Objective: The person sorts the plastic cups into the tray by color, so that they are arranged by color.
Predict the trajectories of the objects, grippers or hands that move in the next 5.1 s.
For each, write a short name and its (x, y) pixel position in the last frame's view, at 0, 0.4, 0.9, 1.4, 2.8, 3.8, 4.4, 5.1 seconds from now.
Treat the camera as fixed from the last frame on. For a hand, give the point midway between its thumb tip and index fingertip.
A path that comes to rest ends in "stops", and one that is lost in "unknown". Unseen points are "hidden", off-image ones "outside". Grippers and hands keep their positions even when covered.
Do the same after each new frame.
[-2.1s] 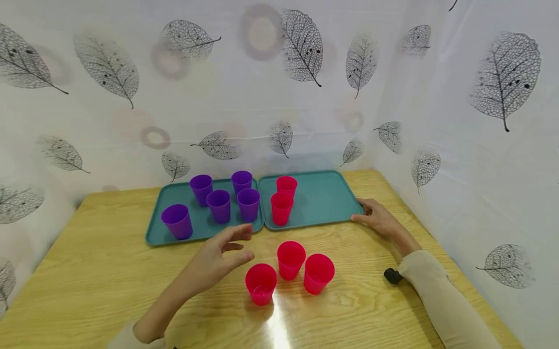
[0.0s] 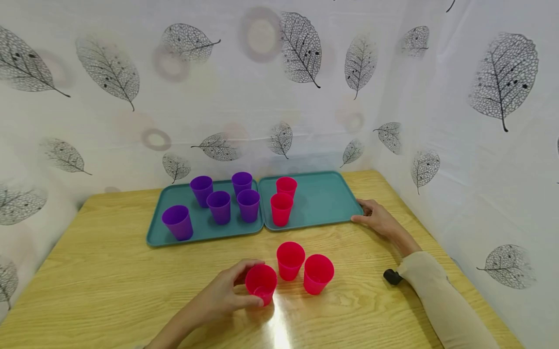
red plastic cup: (261, 284) (259, 277) (256, 235) (275, 206) (320, 190) (323, 200) (324, 205) (323, 206)
left hand: (264, 281) (262, 273) (259, 231) (277, 200) (322, 183) (325, 193) (326, 199) (328, 185)

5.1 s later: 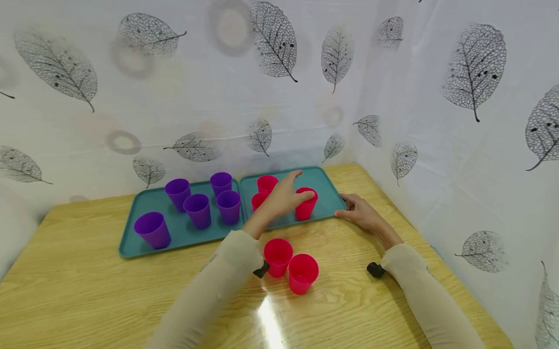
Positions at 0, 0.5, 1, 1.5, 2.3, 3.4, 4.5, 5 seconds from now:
red plastic cup: (278, 257) (278, 257) (278, 257) (278, 257) (278, 257) (276, 257) (276, 213) (277, 180)
left hand: (309, 182) (294, 181) (279, 213) (271, 245) (273, 254) (278, 251) (277, 207) (278, 172)

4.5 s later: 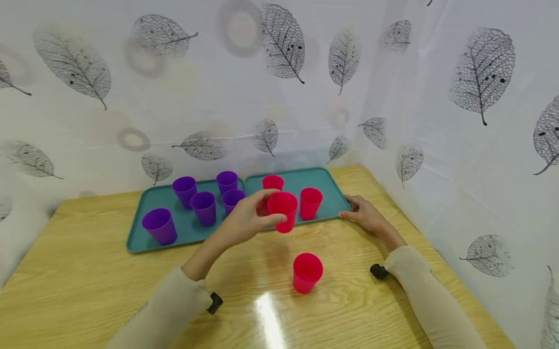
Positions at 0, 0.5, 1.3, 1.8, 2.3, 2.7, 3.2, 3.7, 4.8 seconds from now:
red plastic cup: (283, 211) (284, 179) (259, 153) (256, 161) (260, 166) (262, 169) (262, 173) (262, 174) (257, 177)
left hand: (283, 206) (285, 171) (256, 144) (256, 154) (258, 158) (260, 161) (258, 164) (259, 167) (257, 156)

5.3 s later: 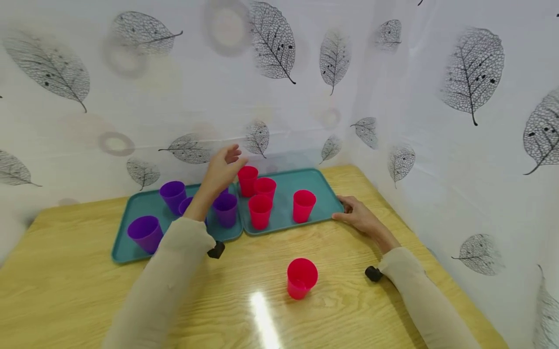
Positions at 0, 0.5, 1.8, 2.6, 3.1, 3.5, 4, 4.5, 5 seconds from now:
red plastic cup: (301, 277) (301, 277) (301, 277) (301, 277) (302, 277) (305, 278) (300, 254) (289, 208) (283, 175)
left hand: (242, 151) (253, 171) (296, 251) (309, 272) (308, 277) (311, 279) (306, 251) (295, 202) (287, 166)

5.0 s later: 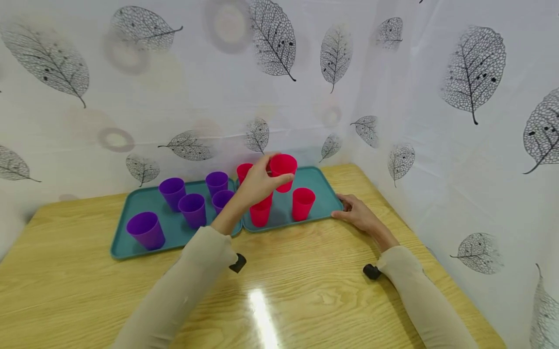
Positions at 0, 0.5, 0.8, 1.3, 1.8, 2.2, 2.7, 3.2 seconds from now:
red plastic cup: (283, 173) (287, 166) (288, 172) (292, 174) (299, 178) (297, 180) (295, 186) (295, 186)
left hand: (286, 164) (289, 157) (290, 163) (293, 166) (299, 170) (297, 172) (298, 171) (295, 162)

